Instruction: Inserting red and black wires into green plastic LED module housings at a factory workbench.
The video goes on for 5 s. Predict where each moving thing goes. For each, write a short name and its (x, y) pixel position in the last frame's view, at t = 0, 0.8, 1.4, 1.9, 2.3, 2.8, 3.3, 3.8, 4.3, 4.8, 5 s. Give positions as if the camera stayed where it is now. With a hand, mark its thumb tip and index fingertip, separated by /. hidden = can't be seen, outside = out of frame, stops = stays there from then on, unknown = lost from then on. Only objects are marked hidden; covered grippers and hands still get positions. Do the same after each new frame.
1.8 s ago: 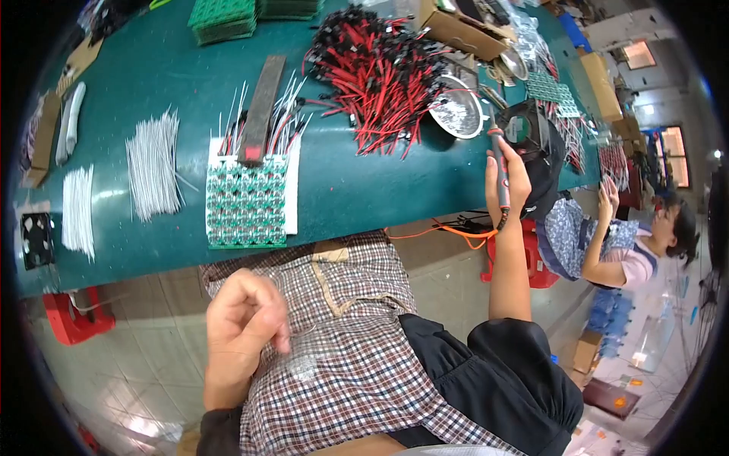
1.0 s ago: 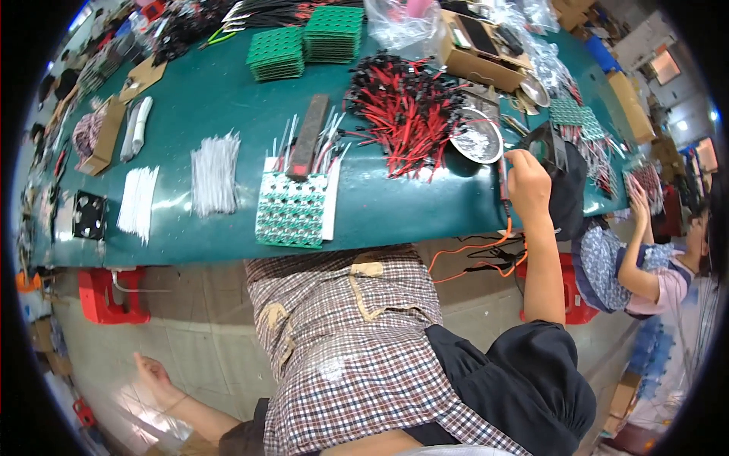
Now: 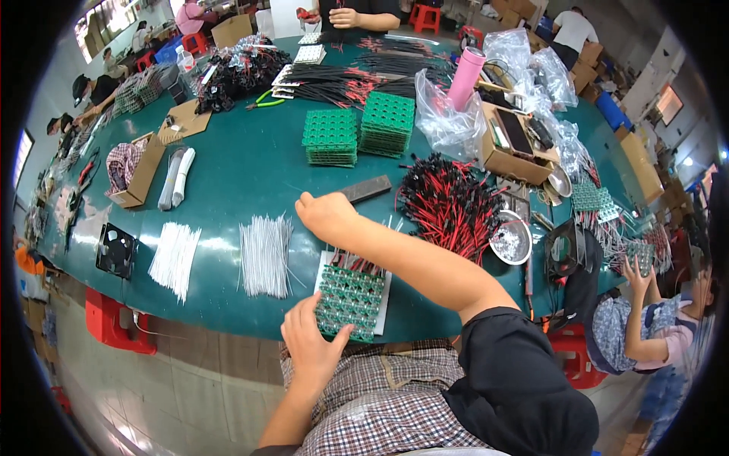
green circuit panel filled with wires: (349, 300) (557, 126) (597, 198) hidden hidden hidden hidden hidden hidden hidden hidden
white foam pad: (382, 302) (350, 290) (351, 309) (253, 180) (237, 206) stops
green circuit panel: hidden hidden hidden (383, 112) (389, 111) (349, 175) (364, 301) (380, 313) stops
red and black connector wire: hidden hidden hidden hidden hidden hidden (399, 236) (412, 231) (435, 248) (429, 264) (420, 281)
left hand: (349, 329)/(317, 295) (352, 345)/(341, 310) (334, 353)/(344, 331) (237, 223)/(245, 190) (243, 245)/(231, 226) (281, 277)/(261, 253) (340, 306)/(334, 280) (394, 355)/(401, 316) (241, 270)/(235, 253) (174, 261)/(166, 266) (172, 262)/(165, 266)
right hand: (308, 218)/(306, 214) (585, 163)/(588, 144) (625, 194)/(625, 207) (521, 131)/(525, 116) (397, 127)/(396, 110) (390, 184)/(379, 171) (416, 251)/(415, 245) (407, 232)/(410, 227) (435, 250)/(431, 250) (425, 266)/(421, 260) (403, 284)/(402, 278)

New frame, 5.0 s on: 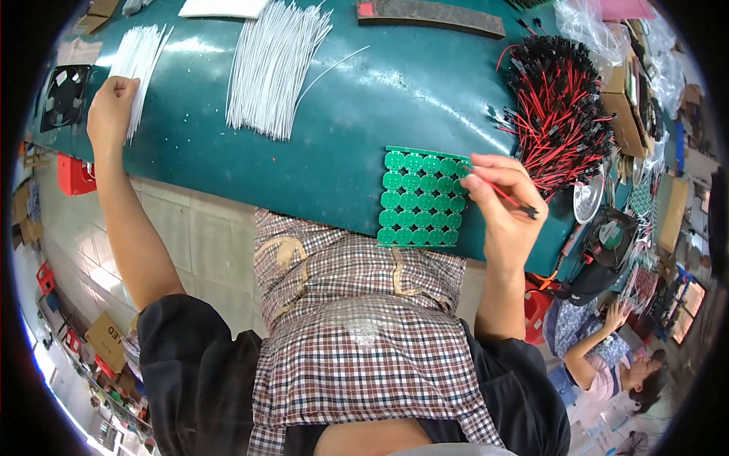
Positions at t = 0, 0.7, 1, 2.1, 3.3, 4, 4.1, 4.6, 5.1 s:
red and black connector wire: (503, 194) (445, 181) (443, 180) (414, 138) (411, 130) stops
red and black connector wire: hidden hidden hidden hidden (543, 135) (511, 165) (521, 167) (504, 173) (463, 170)
pair of thin white wires: (139, 74) (209, 81) (231, 83) (288, 166) (332, 185) (350, 174) (349, 165) (399, 103) (388, 101)
left hand: (133, 80)/(125, 88) (205, 71)/(195, 68) (238, 73)/(226, 76) (312, 168)/(309, 159) (375, 168)/(374, 163) (376, 169)/(377, 163) (381, 169)/(380, 164) (388, 166)/(374, 153) (148, 84)/(138, 89)
right hand: (471, 177)/(475, 170) (416, 174)/(424, 171) (415, 172)/(423, 170) (403, 167)/(402, 153) (545, 140)/(547, 128) (514, 167)/(520, 156) (512, 169)/(514, 158) (495, 173)/(493, 164) (437, 174)/(440, 166)

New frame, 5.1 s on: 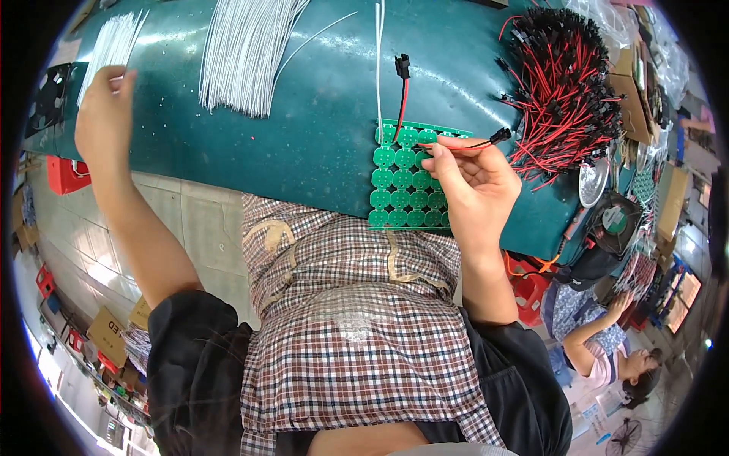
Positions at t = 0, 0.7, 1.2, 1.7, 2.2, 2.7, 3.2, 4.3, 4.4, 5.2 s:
red and black connector wire: (465, 146) (457, 146) (451, 158) (447, 128) (434, 105) (426, 101) (433, 98) stops
red and black connector wire: hidden hidden hidden hidden hidden hidden hidden (562, 143) (561, 143) (514, 154)
pair of thin white wires: hidden hidden (131, 70) (214, 49) (175, 46) (295, 158) (352, 173) (358, 178) (358, 179) (416, 88)
left hand: (129, 69)/(120, 75) (123, 80)/(114, 87) (126, 77)/(117, 87) (224, 45)/(211, 52) (210, 69)/(211, 64) (322, 157)/(321, 150) (382, 148)/(382, 143) (383, 149)/(384, 146) (382, 151)/(383, 147) (391, 145)/(378, 145)
right hand: (436, 149)/(440, 141) (434, 148)/(439, 137) (433, 151)/(436, 135) (426, 145)/(430, 132) (410, 146)/(414, 128) (404, 143)/(411, 127) (548, 125)/(560, 118) (561, 146)/(580, 131) (560, 147)/(579, 133) (503, 152)/(505, 142)

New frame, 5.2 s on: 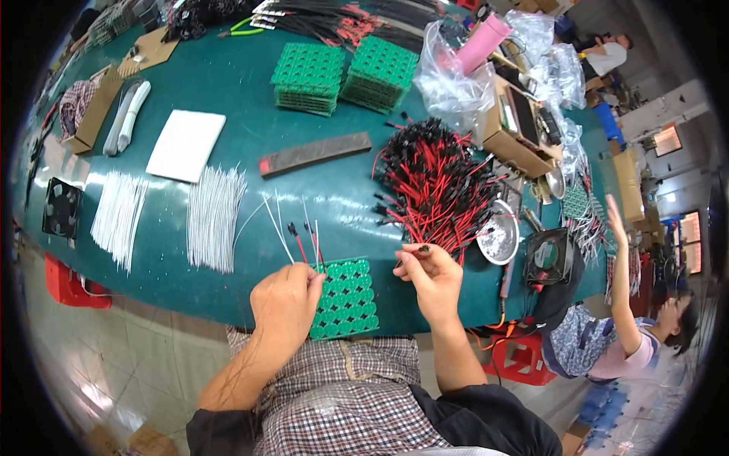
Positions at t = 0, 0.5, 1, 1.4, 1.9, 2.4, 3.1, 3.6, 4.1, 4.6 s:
red and black connector wire: (415, 253) (404, 246) (414, 239) (413, 250) (383, 262) (384, 262) (365, 257) (343, 240) stops
pair of thin white wires: hidden hidden hidden (128, 225) (189, 221) (162, 206) (291, 308) (310, 301) (317, 300) (321, 266)
left hand: (319, 278)/(309, 281) (309, 276)/(300, 277) (121, 232)/(116, 237) (116, 225)/(110, 229) (192, 224)/(187, 227) (190, 232)/(187, 225) (312, 287)/(311, 278) (326, 280)/(324, 274) (327, 278)/(325, 274) (331, 277)/(329, 273)
right hand: (405, 255)/(405, 247) (401, 247)/(400, 244) (404, 246)/(406, 243) (395, 255)/(397, 247) (356, 270)/(359, 267) (356, 268)/(361, 264) (351, 270)/(353, 262) (346, 269)/(352, 264) (381, 247)/(382, 245) (421, 222)/(426, 219)

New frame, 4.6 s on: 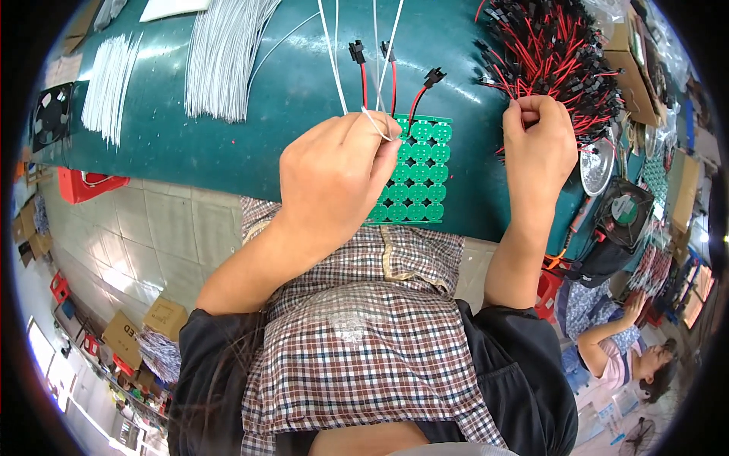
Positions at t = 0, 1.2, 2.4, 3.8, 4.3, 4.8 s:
red and black connector wire: (516, 100) (477, 167) (469, 165) (454, 124) (434, 88) (442, 94)
pair of thin white wires: (377, 123) (391, 69) stops
pair of thin white wires: hidden hidden (173, 79) (379, 178) (381, 179) (388, 180)
left hand: (388, 141)/(387, 134) (141, 80)/(132, 85) (184, 81)/(180, 89) (403, 152)/(405, 142) stops
right hand: (518, 105)/(525, 104) (443, 152)/(449, 143) (441, 150)/(446, 143) (435, 141)/(437, 132) (432, 140)/(438, 131) (467, 140)/(462, 131)

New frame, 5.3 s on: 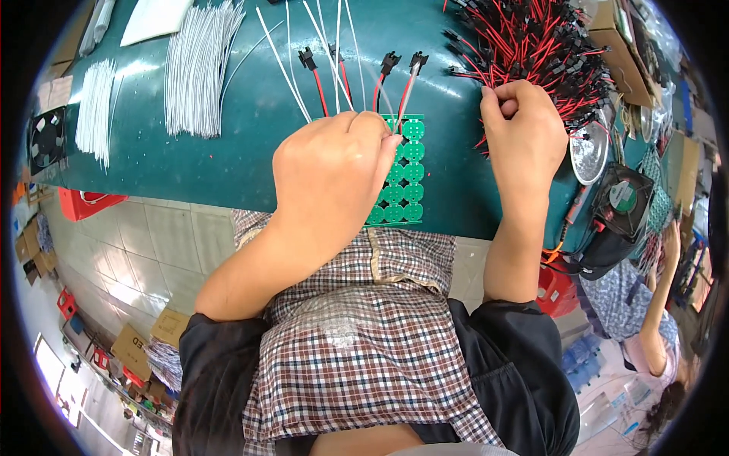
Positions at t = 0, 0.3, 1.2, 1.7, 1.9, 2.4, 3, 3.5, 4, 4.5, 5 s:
red and black connector wire: (489, 85) (503, 94) (480, 142) (480, 144) (479, 144) (478, 145) (478, 146) (477, 141) (460, 148) (428, 91) (426, 93)
pair of thin white wires: (393, 103) (384, 57) (366, 71) stops
pair of thin white wires: hidden hidden hidden (107, 128) (119, 109) (169, 85) (139, 96) (239, 127) (269, 159) (369, 166) (368, 166)
left hand: (385, 141)/(374, 140) (382, 136)/(374, 136) (109, 119)/(105, 124) (101, 134)/(95, 141) (112, 119)/(107, 124) (176, 99)/(172, 107) (157, 114)/(158, 119) (254, 154)/(250, 148) (334, 148)/(336, 139) (397, 145)/(394, 139) (390, 142)/(389, 136)
right hand: (493, 92)/(504, 94) (507, 96)/(510, 98) (450, 139)/(452, 132) (442, 140)/(448, 135) (441, 140)/(448, 135) (440, 139)/(447, 135) (439, 139)/(446, 136) (440, 136)/(447, 134) (431, 140)/(437, 135) (422, 136)/(432, 129) (445, 138)/(442, 128)

